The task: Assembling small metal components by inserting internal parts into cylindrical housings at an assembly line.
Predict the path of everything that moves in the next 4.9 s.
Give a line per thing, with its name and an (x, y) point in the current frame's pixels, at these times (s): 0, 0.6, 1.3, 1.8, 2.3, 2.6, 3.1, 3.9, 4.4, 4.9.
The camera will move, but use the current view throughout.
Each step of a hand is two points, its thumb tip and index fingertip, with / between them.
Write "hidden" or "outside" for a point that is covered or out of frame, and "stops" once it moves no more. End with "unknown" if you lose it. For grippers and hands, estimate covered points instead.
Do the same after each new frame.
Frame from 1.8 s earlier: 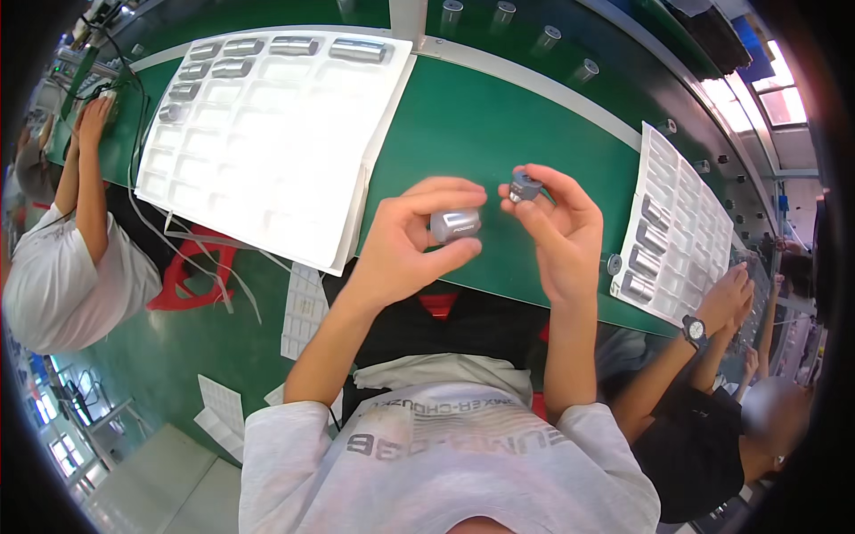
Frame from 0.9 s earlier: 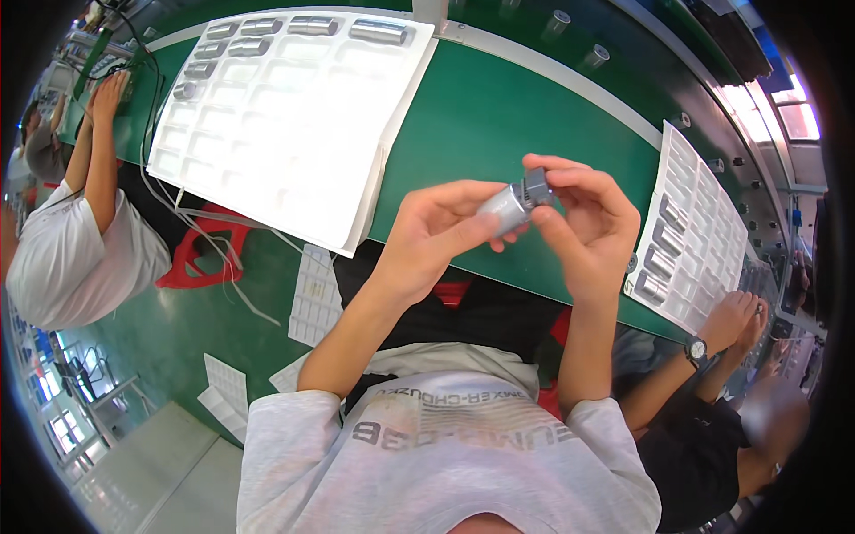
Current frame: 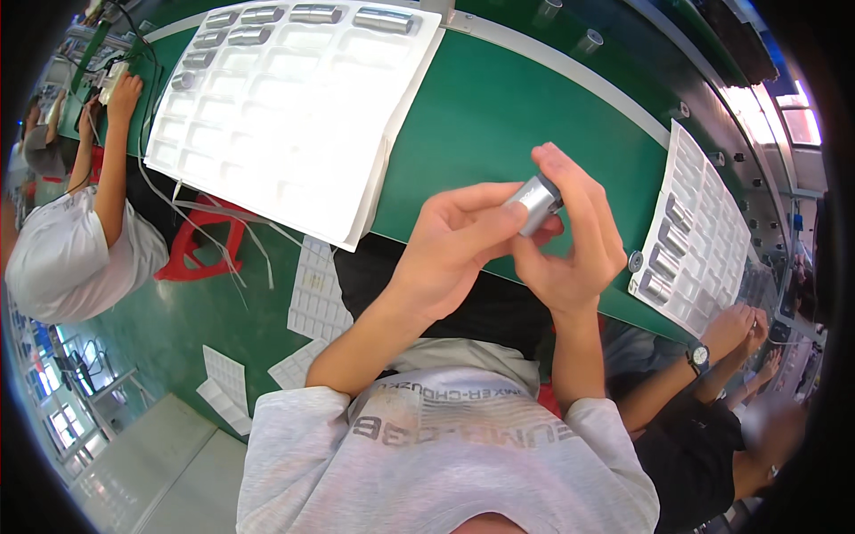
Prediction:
silver cylindrical housing: (530, 207) (528, 194) (517, 201) (525, 200) (520, 206) (581, 97) (591, 43) (581, 14) stops
dark gray pronged insert: (548, 188) (542, 172) (541, 182) (543, 175) hidden hidden hidden hidden hidden hidden
silver housing with gray cap: (632, 260) (632, 260) (632, 260) (632, 260) (632, 260) (632, 260) (632, 260) (628, 252) (608, 11) (553, 7)
silver cylindrical housing: (183, 81) (183, 81) (183, 81) (183, 81) (183, 81) (183, 81) (183, 81) (187, 76) (248, 148) (450, 200)
left hand: (517, 208)/(543, 190) (515, 199)/(538, 181) (504, 205)/(524, 176) (505, 198)/(536, 179) (506, 200)/(533, 186) (463, 189)/(478, 164) (254, 107)/(256, 99) (177, 82)/(180, 66) (235, 155)/(248, 128) (460, 213)/(462, 178)
right hand: (525, 204)/(548, 156) (522, 195)/(540, 149) (549, 189)/(544, 163) (499, 206)/(541, 146) (527, 200)/(527, 172) (572, 108)/(578, 68) (588, 46)/(587, 24) (614, 257)/(627, 227) (604, 28)/(604, 15) (597, 66)/(617, 45)

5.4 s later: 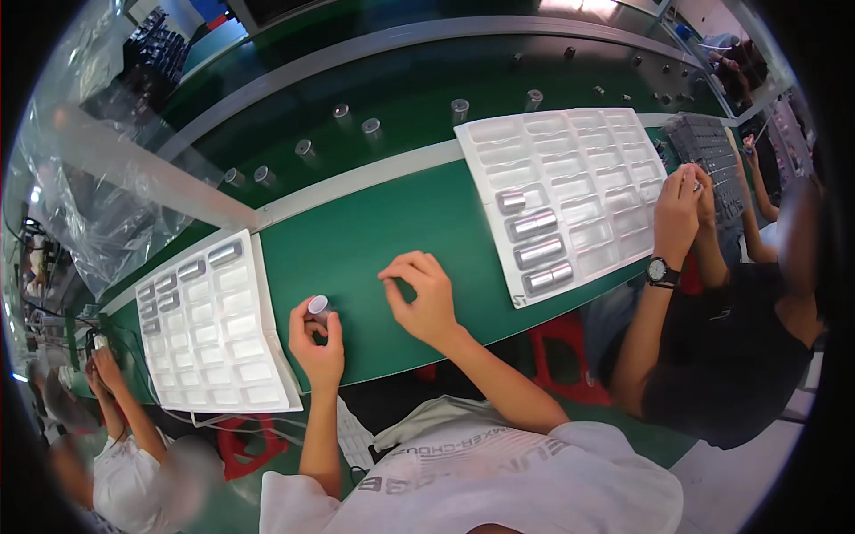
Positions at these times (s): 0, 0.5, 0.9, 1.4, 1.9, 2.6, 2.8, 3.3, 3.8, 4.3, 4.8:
silver cylindrical housing: (317, 311) (327, 309) (326, 311) (328, 283) (335, 292) (348, 287) (346, 289) (360, 302) (361, 297) (382, 284) (387, 80)
dark gray pronged insert: (569, 52) (499, 45) (455, 46) (349, 248) (344, 271) (351, 265) (354, 270) (352, 293) (347, 291) (356, 286) hidden
left hand: (331, 317)/(317, 302) (339, 318)/(326, 303) (334, 324)/(320, 304) (339, 295)/(317, 263) (351, 302)/(329, 277) (358, 301)/(330, 276) (362, 302)/(330, 278) (377, 314)/(344, 285) (375, 306)/(342, 282) (388, 290)/(361, 272) (251, 289)/(229, 276)
right hand: (395, 282)/(389, 276) (495, 47)/(496, 33) (452, 49)/(451, 40) (380, 256)/(369, 219) (374, 284)/(359, 262) (377, 272)/(369, 250) (378, 274)/(372, 244) (373, 297)/(362, 276) (372, 296)/(356, 280) (377, 280)/(356, 268) (398, 81)/(392, 66)

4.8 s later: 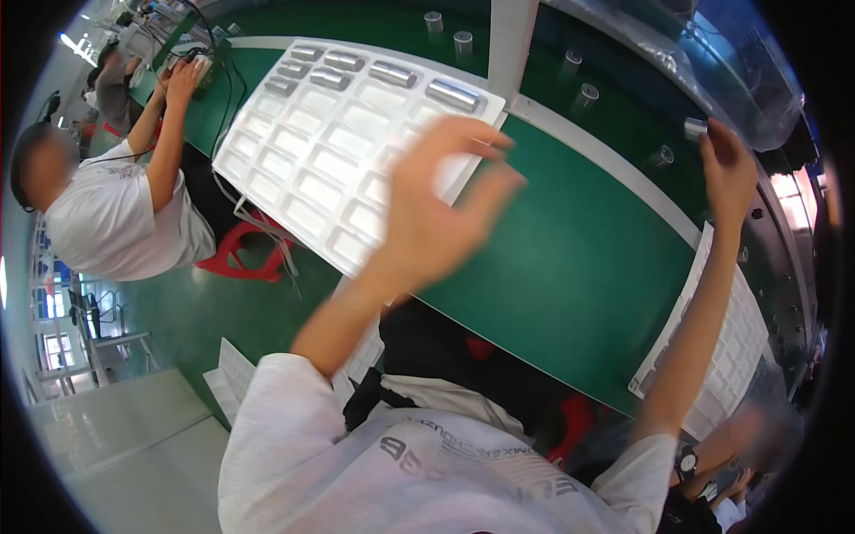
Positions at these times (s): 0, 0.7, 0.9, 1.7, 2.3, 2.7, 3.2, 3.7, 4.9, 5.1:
silver cylindrical housing: (695, 129) (675, 122) stops
silver cylindrical housing: (287, 88) (268, 97) (287, 104) (530, 235) (565, 296) (559, 293) (562, 305) (558, 306) (567, 264) (562, 223)
dark gray pronged insert: hidden hidden (741, 204) (602, 237) (600, 290) (592, 297) (594, 314) (580, 310) (578, 251) (573, 212)
left hand: (495, 163)/(484, 127) (260, 106)/(272, 87) (261, 102)/(264, 96) (507, 238)/(534, 202) (555, 277)/(583, 274) (553, 281)/(577, 276) (555, 282)/(580, 293) (555, 286)/(578, 294) (565, 261)/(555, 234) (556, 214)/(548, 193)
right hand: (708, 145)/(711, 130) (746, 183)/(752, 179) (745, 202)/(748, 197) (607, 253)/(611, 220) (602, 307)/(614, 282) (591, 316)/(601, 299) (589, 327)/(609, 299) (580, 330)/(589, 308) (564, 285)/(589, 240) (558, 253)/(572, 197)

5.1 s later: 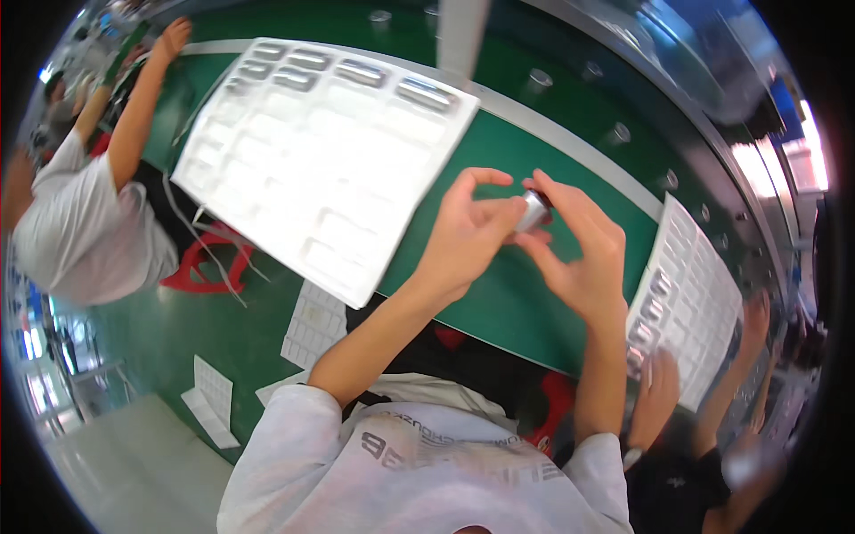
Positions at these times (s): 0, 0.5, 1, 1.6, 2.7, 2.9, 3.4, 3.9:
silver cylindrical housing: (530, 210) (650, 119) (625, 105) (604, 95) stops
silver cylindrical housing: (238, 87) hidden hidden (219, 146) (476, 238) (563, 234) (550, 244) (555, 228)
dark gray pronged insert: hidden hidden hidden hidden (665, 140) (623, 219) (597, 240) (609, 235)
left hand: (525, 201)/(514, 180) (397, 85)/(402, 67) (248, 87)/(246, 75) (226, 130)/(221, 122) (471, 258)/(467, 199) (549, 253)/(559, 205) (551, 256)/(554, 199) (547, 243)/(563, 200)
right hand: (528, 239)/(541, 184) (628, 118)/(648, 98) (614, 116)/(626, 104) (709, 176)/(724, 176) (679, 150)/(674, 129) (645, 224)/(635, 204) (606, 250)/(609, 228) (624, 242)/(608, 215)

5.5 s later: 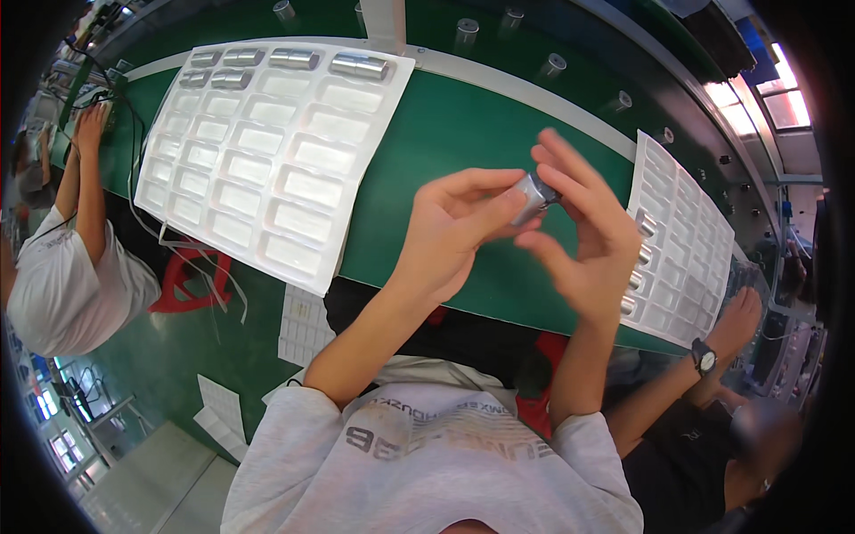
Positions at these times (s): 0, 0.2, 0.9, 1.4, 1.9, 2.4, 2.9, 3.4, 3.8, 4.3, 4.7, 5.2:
silver cylindrical housing: (526, 200) (537, 197) (613, 37) (590, 30) (565, 24) stops
silver cylindrical housing: (239, 80) (239, 80) (239, 80) (215, 100) (223, 103) (362, 191) (513, 182) (498, 196) (506, 180) (490, 175) (650, 65) (620, 68)
dark gray pronged insert: hidden hidden hidden hidden hidden (683, 89) (577, 146) (529, 193) (528, 166) hidden hidden hidden
left hand: (515, 200)/(526, 178) (523, 192)/(533, 174) (264, 113)/(266, 99) (211, 111)/(227, 82) (218, 115)/(221, 86) (360, 201)/(370, 156) (490, 178)/(512, 155) (483, 187)/(504, 166) (488, 183)/(501, 155) (476, 169)/(482, 150) (350, 72)/(372, 49) (351, 86)/(374, 62)
right hand: (525, 224)/(543, 168) (512, 214)/(543, 156) (609, 37)/(609, 23) (564, 36)/(575, 17) (683, 164)/(686, 145) (681, 105)/(685, 81) (593, 174)/(599, 127) (532, 222)/(544, 198) (506, 209)/(528, 149) (486, 186)/(484, 134) (632, 67)/(643, 57) (687, 121)/(695, 122)

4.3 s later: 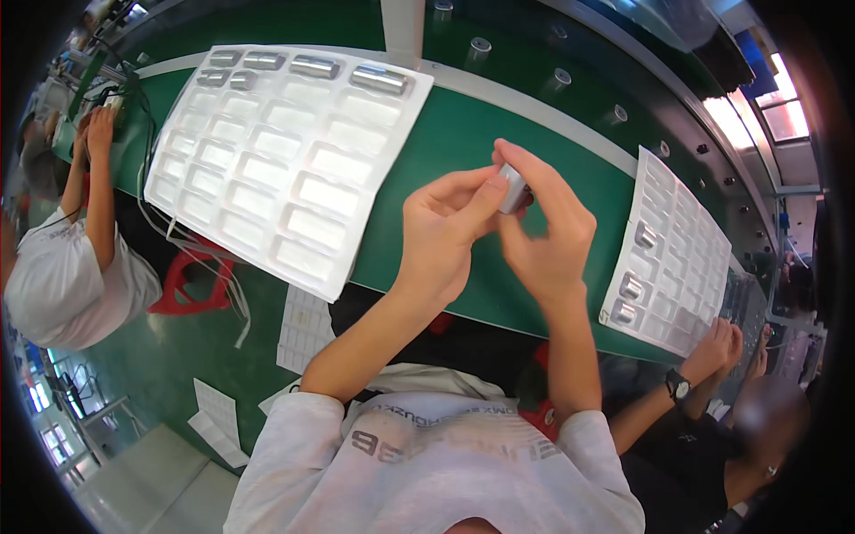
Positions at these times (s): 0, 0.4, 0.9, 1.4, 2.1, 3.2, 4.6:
silver cylindrical housing: (509, 190) (657, 87) (628, 89) stops
silver cylindrical housing: (393, 83) (393, 83) (400, 86) (464, 126) (528, 185) (509, 199) (523, 200)
dark gray pronged insert: hidden hidden hidden (667, 104) (600, 175) (563, 184) (537, 178)
left hand: (498, 184)/(502, 166) (375, 83)/(398, 62) (374, 96)/(397, 75) (443, 139)/(465, 98) (510, 171)/(538, 168) (496, 170)/(517, 190) (516, 189)/(528, 185)
right hand: (504, 200)/(506, 151) (640, 88)/(651, 78) (691, 141)/(699, 141) (665, 117)/(676, 96) (607, 198)/(612, 176) (580, 197)/(575, 162) (519, 213)/(537, 153)

